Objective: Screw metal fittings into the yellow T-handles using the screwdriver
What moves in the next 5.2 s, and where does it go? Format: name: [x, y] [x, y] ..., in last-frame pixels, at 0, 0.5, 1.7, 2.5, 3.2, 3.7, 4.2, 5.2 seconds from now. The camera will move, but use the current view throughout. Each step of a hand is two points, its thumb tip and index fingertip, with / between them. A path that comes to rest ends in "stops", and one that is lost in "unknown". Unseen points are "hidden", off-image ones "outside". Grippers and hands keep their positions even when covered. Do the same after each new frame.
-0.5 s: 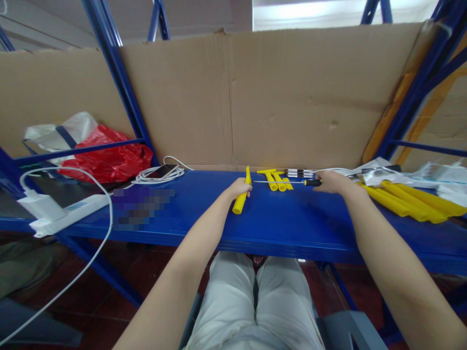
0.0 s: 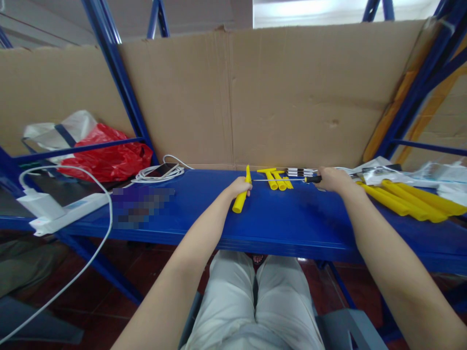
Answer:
yellow plastic T-handle: [243, 193] [243, 192] [243, 193] [243, 192] [244, 193] [243, 192] [243, 193] [252, 194]
black and yellow screwdriver: [304, 180] [303, 179] [304, 178] [304, 178] [305, 178] [305, 179] [305, 178] [284, 196]
left hand: [250, 191]/[253, 187] [250, 190]/[253, 187] [250, 190]/[253, 187] [250, 190]/[252, 186] [250, 190]/[253, 187] [251, 191]/[253, 187] [251, 191]/[253, 187] [260, 192]/[266, 186]
right hand: [316, 181]/[315, 177] [315, 182]/[315, 178] [313, 181]/[314, 177] [312, 181]/[313, 178] [314, 181]/[313, 176] [316, 179]/[315, 175] [312, 180]/[313, 178] [291, 201]/[289, 199]

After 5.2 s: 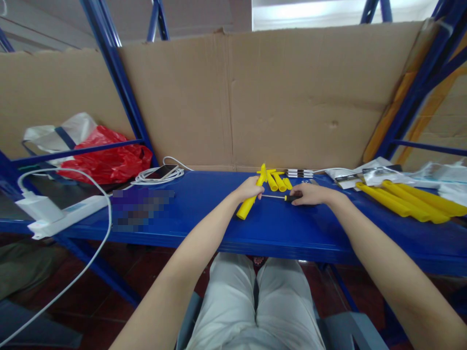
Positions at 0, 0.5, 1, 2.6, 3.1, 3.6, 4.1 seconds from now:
yellow plastic T-handle: [252, 195] [262, 198] [261, 198] [279, 189] [302, 188] [263, 183] [240, 188]
left hand: [260, 193]/[266, 187] [270, 197]/[276, 193] [271, 198]/[277, 192] [290, 188]/[294, 186] [311, 182]/[313, 180] [269, 179]/[268, 168] [246, 183]/[242, 172]
right hand: [291, 202]/[289, 200] [278, 183]/[275, 183] [282, 184]/[278, 186] [319, 180]/[317, 181] [320, 180]/[316, 181] [306, 187]/[299, 185] [305, 186]/[299, 183]

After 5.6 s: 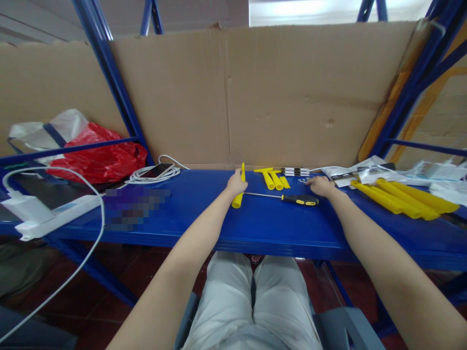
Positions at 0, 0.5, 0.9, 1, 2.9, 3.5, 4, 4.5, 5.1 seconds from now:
black and yellow screwdriver: [281, 197] [281, 197] [281, 197] [281, 197] [281, 197] [281, 197] [281, 197] [282, 197] [294, 176]

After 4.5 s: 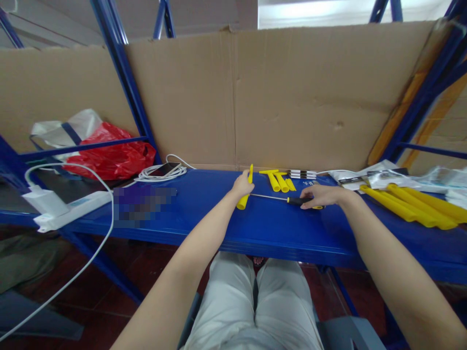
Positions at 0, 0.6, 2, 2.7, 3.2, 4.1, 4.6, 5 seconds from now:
black and yellow screwdriver: [287, 199] [299, 178] [307, 171] [310, 177] [309, 178] stops
right hand: [299, 208]/[302, 205] [314, 179]/[308, 174] [322, 174]/[319, 170] [320, 178]/[321, 175] [317, 182]/[320, 176] stops

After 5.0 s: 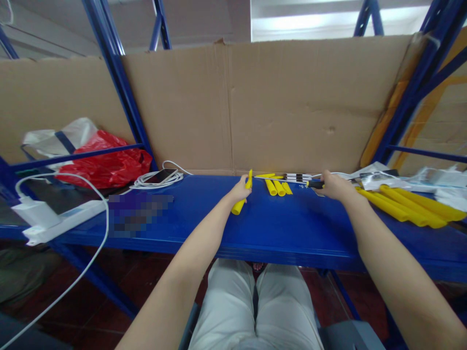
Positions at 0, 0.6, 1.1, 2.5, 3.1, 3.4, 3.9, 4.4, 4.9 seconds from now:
right hand: [315, 187]/[318, 180] [314, 188]/[318, 182] [314, 188]/[316, 182] [315, 193]/[315, 187] stops

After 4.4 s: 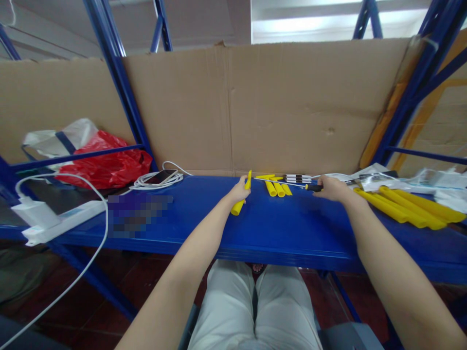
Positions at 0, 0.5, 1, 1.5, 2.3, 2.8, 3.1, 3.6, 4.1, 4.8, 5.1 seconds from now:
yellow plastic T-handle: [243, 195] [243, 196] [244, 195] [244, 196] [249, 195] [260, 197] stops
black and yellow screwdriver: [305, 187] [305, 187] [305, 187] [306, 187] [292, 199] [284, 204] stops
left hand: [249, 191]/[248, 178] [249, 191]/[248, 178] [249, 191]/[249, 177] [249, 191]/[249, 178] [255, 190]/[259, 175] [265, 194]/[273, 177] [268, 196]/[277, 178] [270, 196]/[278, 179] [269, 195]/[277, 177] stops
right hand: [315, 193]/[314, 187] [314, 193]/[314, 188] [314, 194]/[314, 190] [315, 193]/[314, 189] [304, 203]/[302, 201] [282, 192]/[281, 190] [278, 183]/[280, 185] [277, 182]/[284, 185] [278, 181]/[284, 184] [312, 191]/[310, 193] [312, 191]/[310, 191]

